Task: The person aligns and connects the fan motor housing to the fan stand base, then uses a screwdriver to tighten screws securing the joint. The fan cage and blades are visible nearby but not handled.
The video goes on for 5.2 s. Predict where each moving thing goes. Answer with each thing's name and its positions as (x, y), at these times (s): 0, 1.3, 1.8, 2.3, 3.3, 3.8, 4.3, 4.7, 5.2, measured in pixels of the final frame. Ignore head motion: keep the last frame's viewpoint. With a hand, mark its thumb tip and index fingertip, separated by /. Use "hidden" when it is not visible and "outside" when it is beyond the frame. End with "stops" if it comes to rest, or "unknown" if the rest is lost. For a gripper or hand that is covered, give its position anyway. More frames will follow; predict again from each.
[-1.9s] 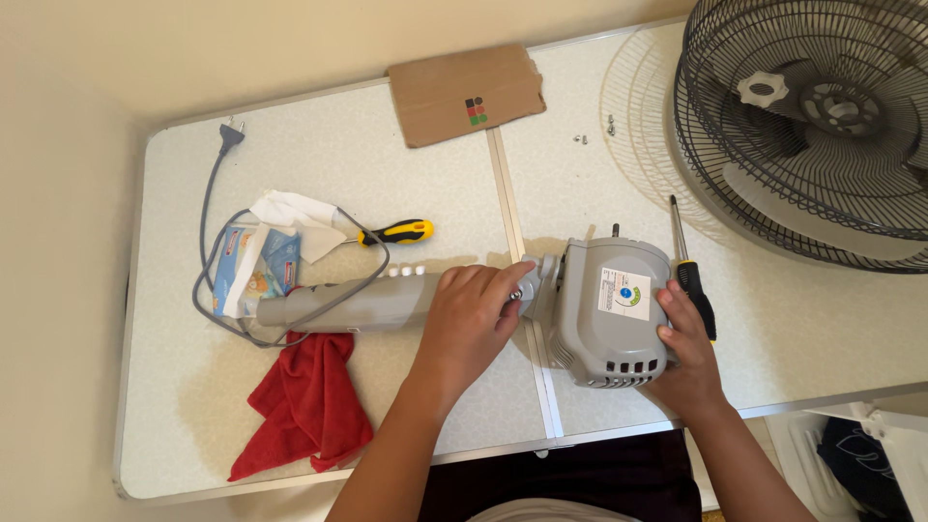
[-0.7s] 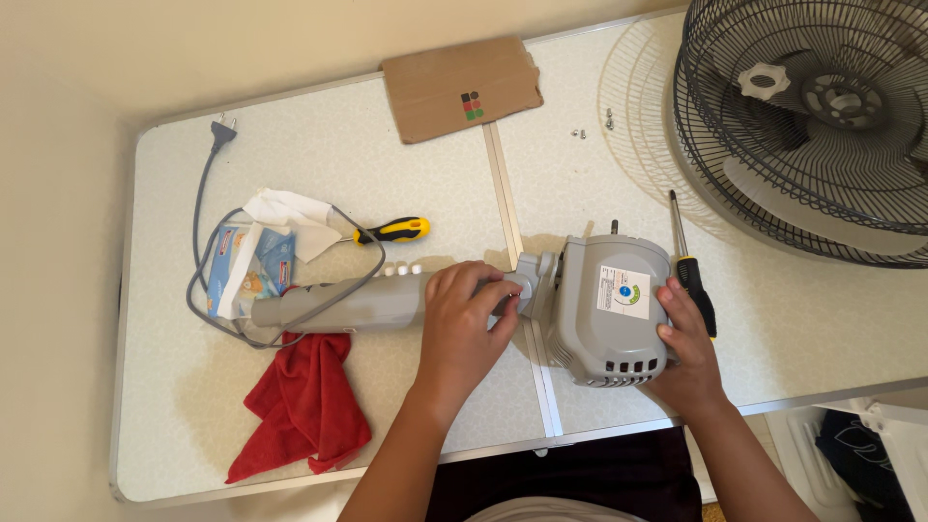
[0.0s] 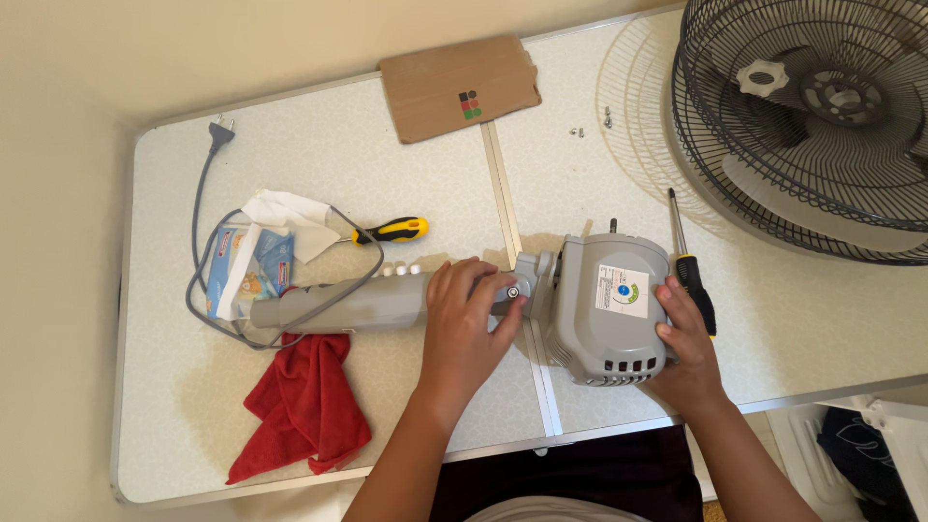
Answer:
gray fan motor housing with stand column: (532, 287) (531, 287) (532, 287) (531, 287) (528, 266) (517, 257) (518, 251) (517, 250) (518, 240)
left hand: (517, 303)/(510, 284) (513, 308)/(515, 285) (515, 307)/(511, 290) (518, 302)/(510, 290) (495, 286)/(507, 252) (499, 284)/(505, 239) (500, 281)/(505, 234) (499, 279)/(502, 231) (495, 271)/(496, 226)
right hand: (613, 353)/(654, 322) (613, 352)/(653, 323) (611, 352)/(653, 323) (612, 352)/(651, 321) (628, 320)/(646, 233) (612, 256)/(662, 149) (602, 222)/(643, 142) (609, 219)/(657, 142) (607, 207)/(636, 146)

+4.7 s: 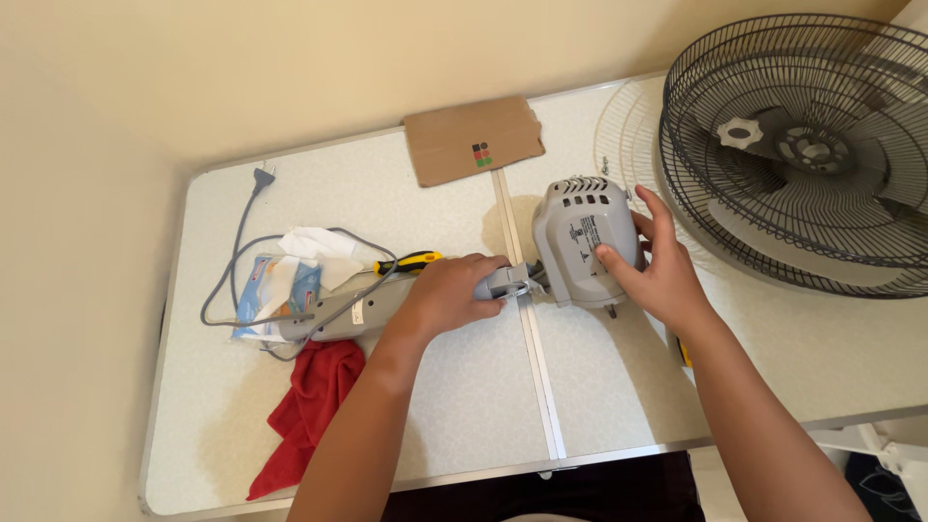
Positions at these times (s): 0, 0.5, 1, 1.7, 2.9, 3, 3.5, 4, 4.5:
long black and yellow screwdriver: (683, 348) (683, 348) (683, 348) (701, 312) (541, 366) stops
right hand: (599, 253)/(642, 187) (596, 242)/(623, 189) (626, 238)/(636, 209) (688, 326)/(706, 299) (547, 379)/(538, 352) (551, 374)/(535, 352) (534, 382)/(529, 375) (539, 380)/(537, 367) (545, 377)/(525, 373)

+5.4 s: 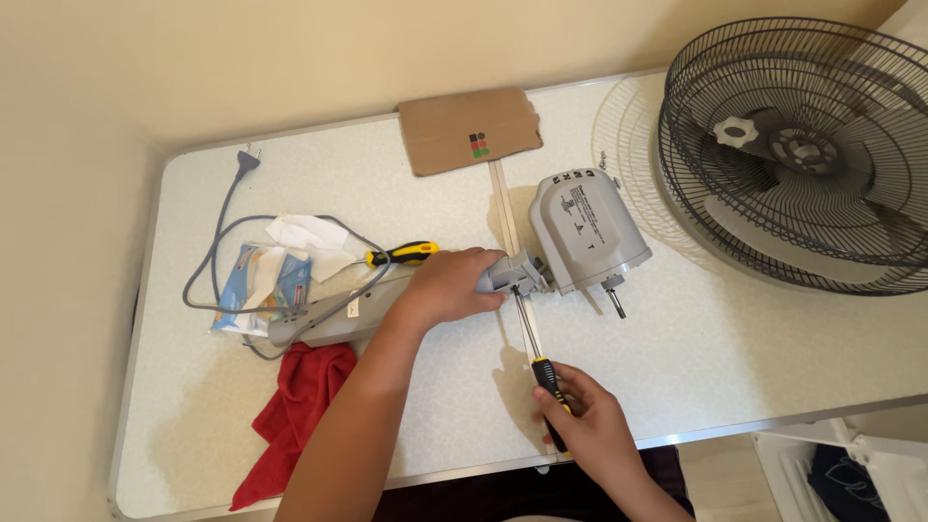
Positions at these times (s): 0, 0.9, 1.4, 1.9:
right hand: (538, 393)/(538, 371) (562, 373)/(541, 374) (556, 375)/(528, 378) (548, 375)/(517, 380)

